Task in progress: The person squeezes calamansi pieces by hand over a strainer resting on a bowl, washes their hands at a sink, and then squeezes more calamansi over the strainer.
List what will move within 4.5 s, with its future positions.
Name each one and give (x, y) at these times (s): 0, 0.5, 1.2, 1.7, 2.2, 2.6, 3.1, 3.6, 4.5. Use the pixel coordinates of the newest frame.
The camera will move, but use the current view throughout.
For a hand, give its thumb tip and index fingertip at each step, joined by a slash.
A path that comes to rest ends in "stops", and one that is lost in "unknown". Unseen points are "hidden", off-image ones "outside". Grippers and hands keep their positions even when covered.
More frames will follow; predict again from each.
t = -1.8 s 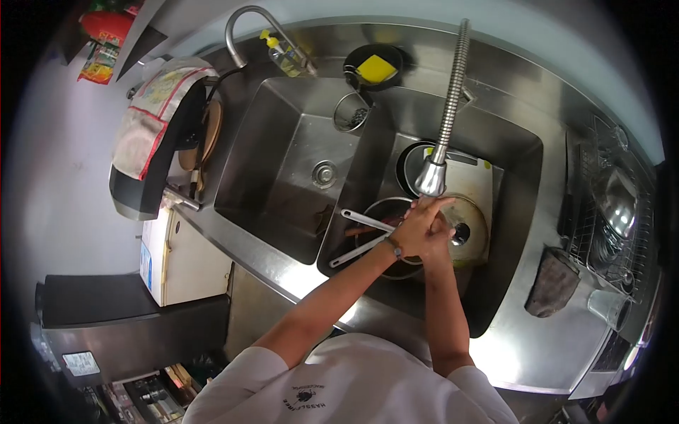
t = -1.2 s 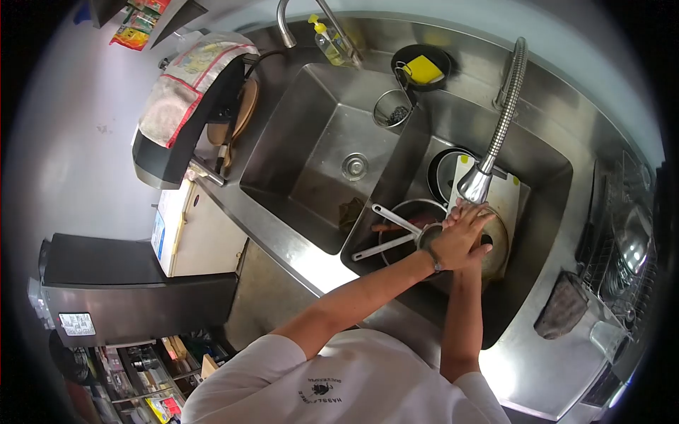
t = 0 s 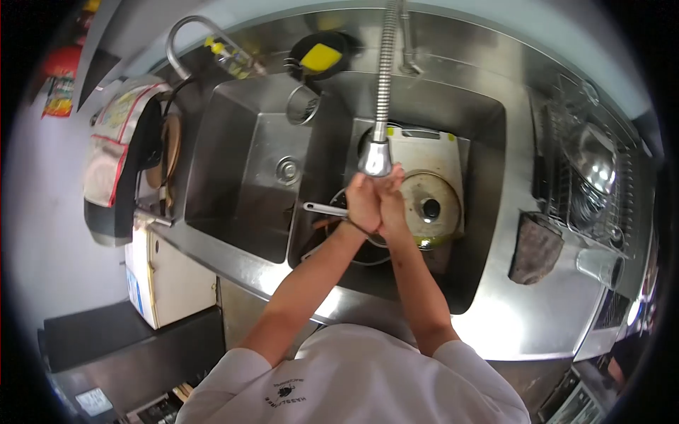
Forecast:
left hand: (370, 171)/(392, 165) (404, 197)/(407, 176) (407, 205)/(406, 173) (412, 215)/(409, 177) (410, 208)/(404, 174) (410, 214)/(406, 177) (358, 166)/(383, 160) (328, 154)/(385, 147) (353, 148)/(359, 175)
right hand: (376, 183)/(371, 175) (378, 182)/(372, 174) (386, 176)/(375, 171) (391, 178)/(380, 172) (390, 180)/(379, 173) (389, 182)/(377, 177) (387, 177)/(378, 180) (388, 182)/(377, 184) (396, 183)/(395, 198)

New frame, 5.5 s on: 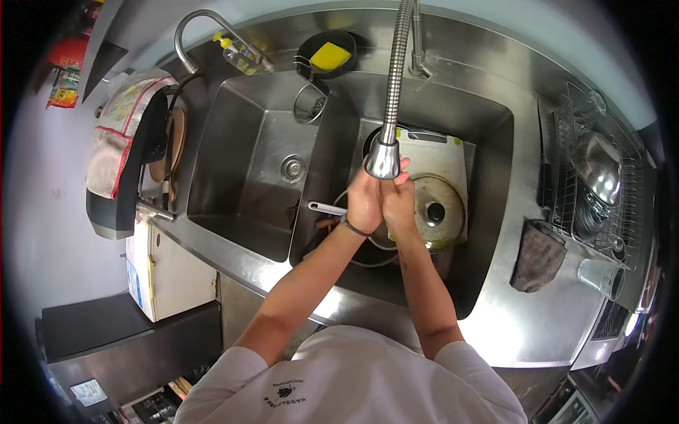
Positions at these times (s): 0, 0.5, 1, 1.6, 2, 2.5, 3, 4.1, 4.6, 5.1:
left hand: (365, 156)/(397, 156) (401, 178)/(407, 173) (397, 180)/(402, 163) (375, 178)/(383, 171) (379, 175)/(387, 164) (373, 176)/(376, 176) (388, 173)/(384, 155) (333, 221)/(333, 214) (325, 224)/(335, 219) (285, 227)/(294, 228)
right hand: (381, 174)/(376, 178) (389, 176)/(388, 182) (389, 174)/(377, 176) (382, 175)/(381, 186) (378, 177)/(373, 181) (371, 198)/(379, 195) (374, 178)/(368, 173) (323, 222)/(328, 214) (331, 213)/(336, 213) (291, 230)/(301, 229)

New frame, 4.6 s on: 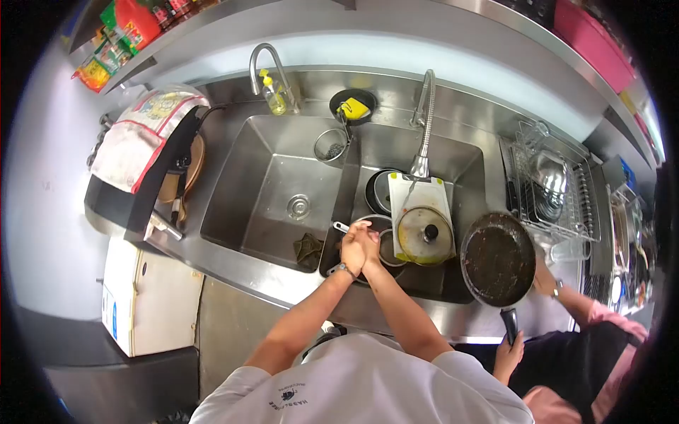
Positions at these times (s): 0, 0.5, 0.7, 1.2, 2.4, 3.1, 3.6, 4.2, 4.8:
left hand: (364, 227)/(371, 223) (325, 233)/(330, 236) (336, 236)/(336, 230) (261, 142)/(254, 178) (301, 207)/(290, 203) (372, 225)/(376, 215) (407, 191)/(410, 191) (356, 194)/(349, 207) (241, 196)/(245, 221)
right hand: (353, 231)/(356, 232) (327, 239)/(332, 241) (348, 243)/(354, 250) (384, 266)/(386, 276) (376, 273)/(380, 280) (362, 223)/(355, 229) (404, 197)/(403, 203) (429, 180)/(431, 173) (427, 130)/(426, 123)

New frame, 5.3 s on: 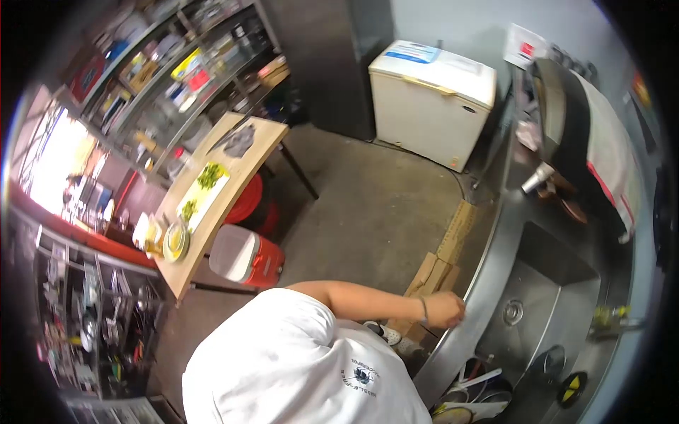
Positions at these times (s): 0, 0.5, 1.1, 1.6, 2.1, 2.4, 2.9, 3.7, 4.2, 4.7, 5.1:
cut calamansi halves: hidden hidden hidden (191, 203) (193, 203) (199, 203) (189, 205) (162, 228) (170, 236) stops

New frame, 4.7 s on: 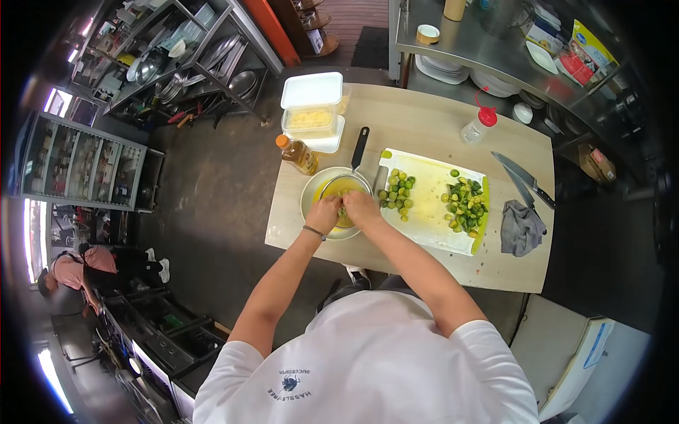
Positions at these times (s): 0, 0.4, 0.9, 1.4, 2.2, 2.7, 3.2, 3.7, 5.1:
cut calamansi halves: hidden hidden hidden hidden hidden (408, 185) (406, 200) (353, 196) (340, 199)
left hand: (337, 207)/(339, 204) (332, 207)/(336, 204) (333, 207)/(334, 206) (345, 203)/(351, 199) (421, 203)/(420, 193) (387, 195)/(387, 191) (406, 197)/(402, 186) (356, 201)/(351, 187) (343, 205)/(342, 203)
right hand: (346, 201)/(348, 204) (342, 206)/(343, 208) (341, 204)/(341, 207) (354, 204)/(352, 203) (440, 189)/(439, 181) (415, 191)/(413, 186) (413, 204)/(406, 198) (361, 201)/(356, 193) (347, 203)/(348, 204)

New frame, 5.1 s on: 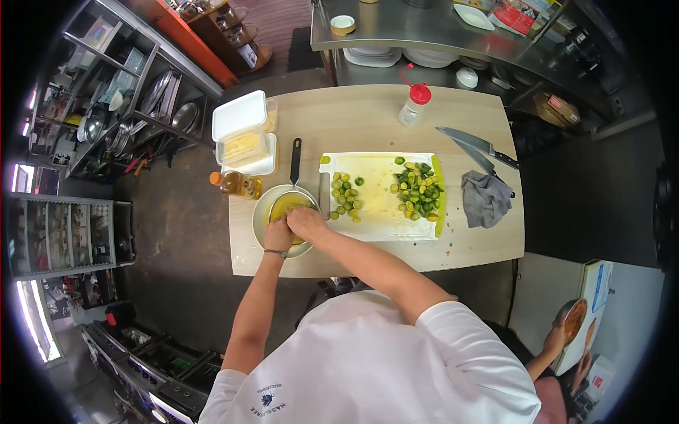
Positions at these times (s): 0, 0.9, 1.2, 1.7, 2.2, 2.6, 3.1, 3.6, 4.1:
cut calamansi halves: (287, 217) (288, 234) (291, 230) (297, 220) (291, 220) (289, 222) (287, 226) (404, 219) (408, 208)
left hand: (292, 222)/(290, 221) (284, 241)/(288, 235) (289, 243)/(290, 237) (297, 223)/(298, 219) (300, 228)/(293, 221) (303, 230)/(296, 221) (298, 229)/(294, 224) (406, 222)/(402, 214) (405, 218)/(398, 214)
right hand: (294, 220)/(296, 221) (292, 229)/(297, 227) (299, 227)/(303, 224) (301, 225)/(304, 224) (296, 228)/(298, 227) (296, 223)/(298, 224) (294, 226)/(296, 227) (415, 221)/(414, 217) (416, 204)/(418, 200)

